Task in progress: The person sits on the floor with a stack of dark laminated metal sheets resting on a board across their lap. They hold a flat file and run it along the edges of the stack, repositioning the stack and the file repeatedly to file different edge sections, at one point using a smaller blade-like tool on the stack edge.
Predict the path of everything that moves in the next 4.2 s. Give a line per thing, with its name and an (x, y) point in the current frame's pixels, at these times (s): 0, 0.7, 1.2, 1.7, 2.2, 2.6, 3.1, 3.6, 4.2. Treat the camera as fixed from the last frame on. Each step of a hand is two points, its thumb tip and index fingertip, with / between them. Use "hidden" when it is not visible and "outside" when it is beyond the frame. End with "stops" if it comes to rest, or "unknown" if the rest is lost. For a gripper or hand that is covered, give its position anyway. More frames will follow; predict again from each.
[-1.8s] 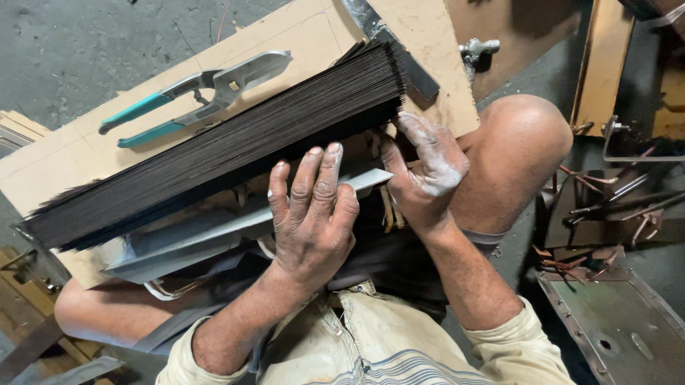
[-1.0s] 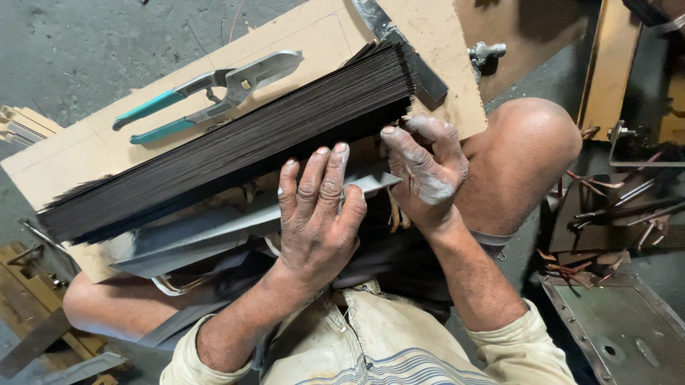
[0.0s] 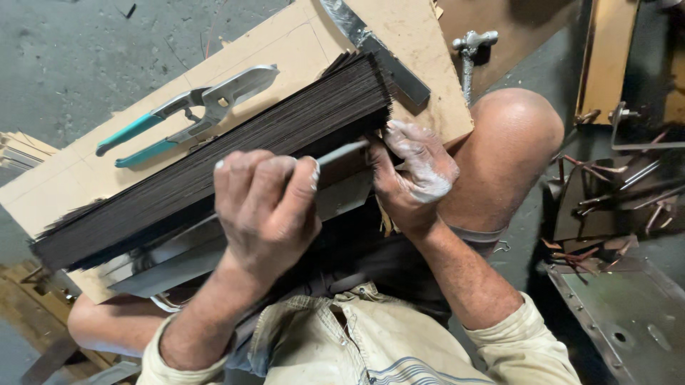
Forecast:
grey metal lamination strip: (257, 187) (288, 174) (295, 171) (312, 148) (273, 186) (220, 208) (202, 207) (186, 198) (188, 204)
left hand: (309, 173)/(312, 155) (342, 155)/(349, 136) (350, 148)/(349, 142) (343, 138)/(354, 124) (241, 219)/(236, 201) (177, 241)/(155, 246) (156, 234)/(142, 242) (148, 222)/(123, 235) (143, 239)/(132, 236)
right hand: (375, 137)/(386, 123) (400, 157)/(398, 128) (386, 161)/(389, 126) (432, 148)/(430, 123) (393, 175)/(380, 173) (385, 147)/(363, 149) (371, 139)/(355, 145) (356, 136)/(349, 138) (353, 137)/(344, 142)

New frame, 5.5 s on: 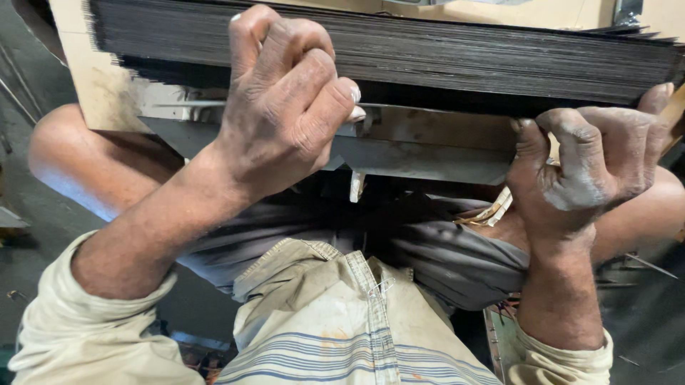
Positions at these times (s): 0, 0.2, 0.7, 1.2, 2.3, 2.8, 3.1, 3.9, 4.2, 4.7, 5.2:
left hand: (332, 103)/(331, 98) (337, 99)/(334, 102) (348, 114)/(335, 109) (343, 118)/(333, 112) (339, 115)/(310, 107) (302, 115)/(311, 116) (296, 113)/(299, 117) (286, 117)/(296, 114) (218, 102)/(230, 99) (183, 108)/(189, 97) (185, 101)/(184, 96)
right hand: (525, 134)/(543, 128) (515, 127)/(538, 123) (513, 120)/(534, 124) (511, 123)/(532, 123) (500, 126)/(538, 131) (494, 129)/(526, 135) (495, 129)/(521, 136) (507, 128)/(520, 127) (507, 132)/(524, 128) (526, 138)/(530, 130) (534, 140)/(540, 139)

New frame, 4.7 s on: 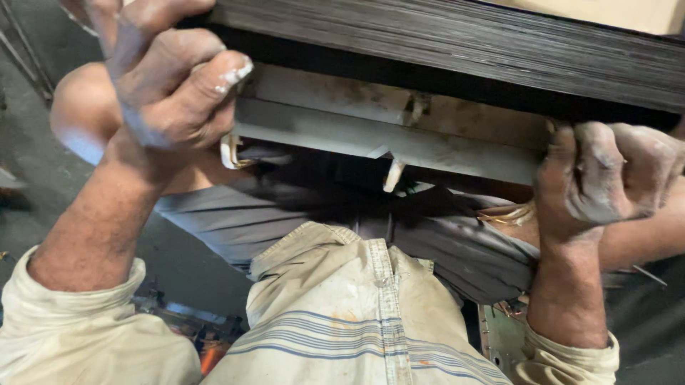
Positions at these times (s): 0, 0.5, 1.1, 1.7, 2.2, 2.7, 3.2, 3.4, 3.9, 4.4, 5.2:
grey metal lamination strip: (385, 139) (385, 139) (385, 139) (383, 130) (366, 134) (391, 135) (419, 132) (387, 116) (339, 64) (327, 64) (323, 69)
left hand: (231, 81)/(242, 70) (233, 73)/(236, 69) (272, 107)/(282, 106) (369, 151)/(359, 112) (358, 160)/(341, 131) (367, 160)/(370, 122) (198, 116)/(177, 96) (214, 105)/(187, 92) (214, 97)/outside (218, 133)/(181, 79) (195, 160)/(188, 130)
right hand: (567, 141)/(572, 133) (575, 144)/(582, 144) (455, 179)/(488, 159) (409, 164)/(417, 147) (405, 173)/(411, 155) (406, 175)/(423, 148) (457, 134)/(449, 120) (394, 112)/(380, 99) (305, 53)/(279, 36) (302, 56)/(290, 31) (320, 51)/(293, 40)

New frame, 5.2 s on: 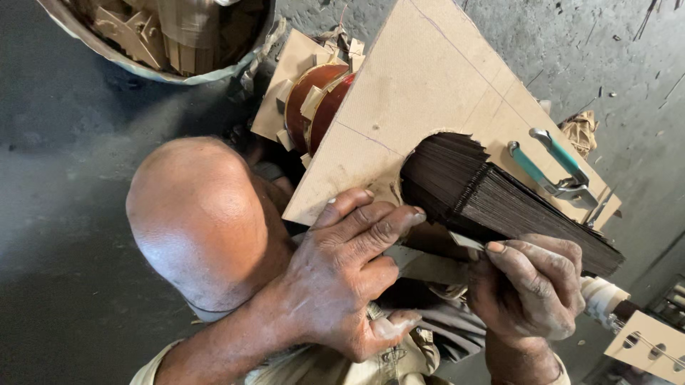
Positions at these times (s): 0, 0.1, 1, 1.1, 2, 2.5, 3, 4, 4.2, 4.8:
grey metal lamination strip: (476, 245) (477, 244) (462, 234) (460, 233) (451, 239) (462, 243) hidden hidden hidden hidden
grey notched metal lamination strip: (433, 267) (433, 267) (433, 267) (433, 267) (433, 267) (433, 267) (433, 267) (433, 267) (433, 267) (448, 261)
left hand: (408, 319)/(376, 279) (407, 318)/(374, 281) (404, 267)/(368, 269) (406, 265)/(372, 266) (332, 221)/(304, 215) (389, 232)/(382, 205) (410, 233)/(409, 200) (414, 219)/(398, 196) (392, 216)/(391, 187) (414, 275)/(450, 256)
right hand: (488, 241)/(496, 245) (487, 244)/(496, 245) (471, 233)/(475, 233) (469, 233)/(472, 233) (513, 271)/(522, 278) (505, 263)/(515, 266) (514, 269)/(514, 266) (525, 266)/(519, 266) (517, 266)/(513, 268) (468, 287)/(488, 281)

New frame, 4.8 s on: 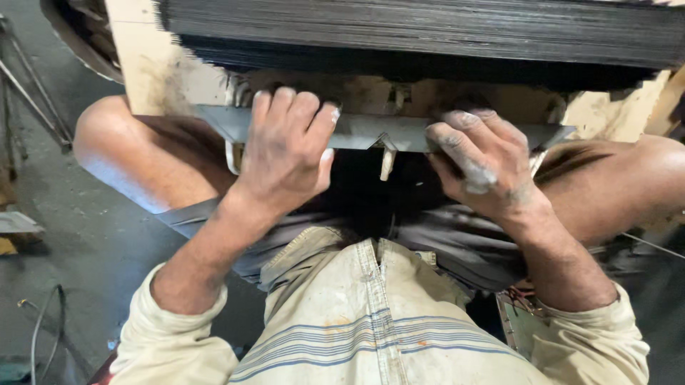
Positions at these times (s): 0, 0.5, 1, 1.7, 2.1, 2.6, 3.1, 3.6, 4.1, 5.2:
grey notched metal lamination strip: (382, 128) (387, 141) (388, 222) (387, 207) (387, 211) (406, 195) (403, 208) (392, 180) (415, 123) (428, 139)
left hand: (329, 151)/(335, 107) (339, 164)/(348, 112) (375, 241)/(375, 193) (372, 228)/(372, 179) (366, 231)/(372, 189) (375, 210)/(390, 172) (372, 215)/(386, 187) (360, 177)/(374, 161) (391, 140)/(407, 112) (347, 181)/(338, 156)
right hand: (431, 156)/(431, 131) (434, 157)/(443, 138) (394, 238)/(403, 205) (400, 226)/(406, 188) (400, 219)/(415, 183) (416, 209)/(436, 176) (429, 221)/(447, 191) (568, 187)/(577, 171) (565, 174)/(578, 151) (512, 145)/(509, 104)

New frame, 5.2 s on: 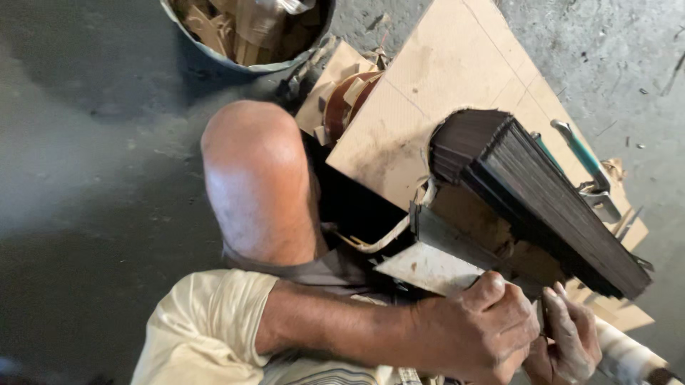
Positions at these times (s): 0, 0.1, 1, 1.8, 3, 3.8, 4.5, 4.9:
grey notched metal lamination strip: (503, 297) (507, 298) (466, 288) (466, 267) (477, 273) (484, 246) (480, 274) (503, 288)
left hand: (498, 342)/(497, 318) (509, 338)/(514, 302) (463, 296)/(485, 270) (437, 280)/(460, 249) (446, 251)/(456, 249) (406, 209)/(431, 213) (406, 251)/(433, 258) (427, 266)/(452, 260)
right hand: (534, 315)/(548, 292) (543, 312)/(558, 293) (477, 308)/(508, 294) (520, 285)/(540, 285) (510, 307)/(513, 304) (528, 288)/(544, 288) (525, 288)/(524, 288) (533, 307)/(539, 310)

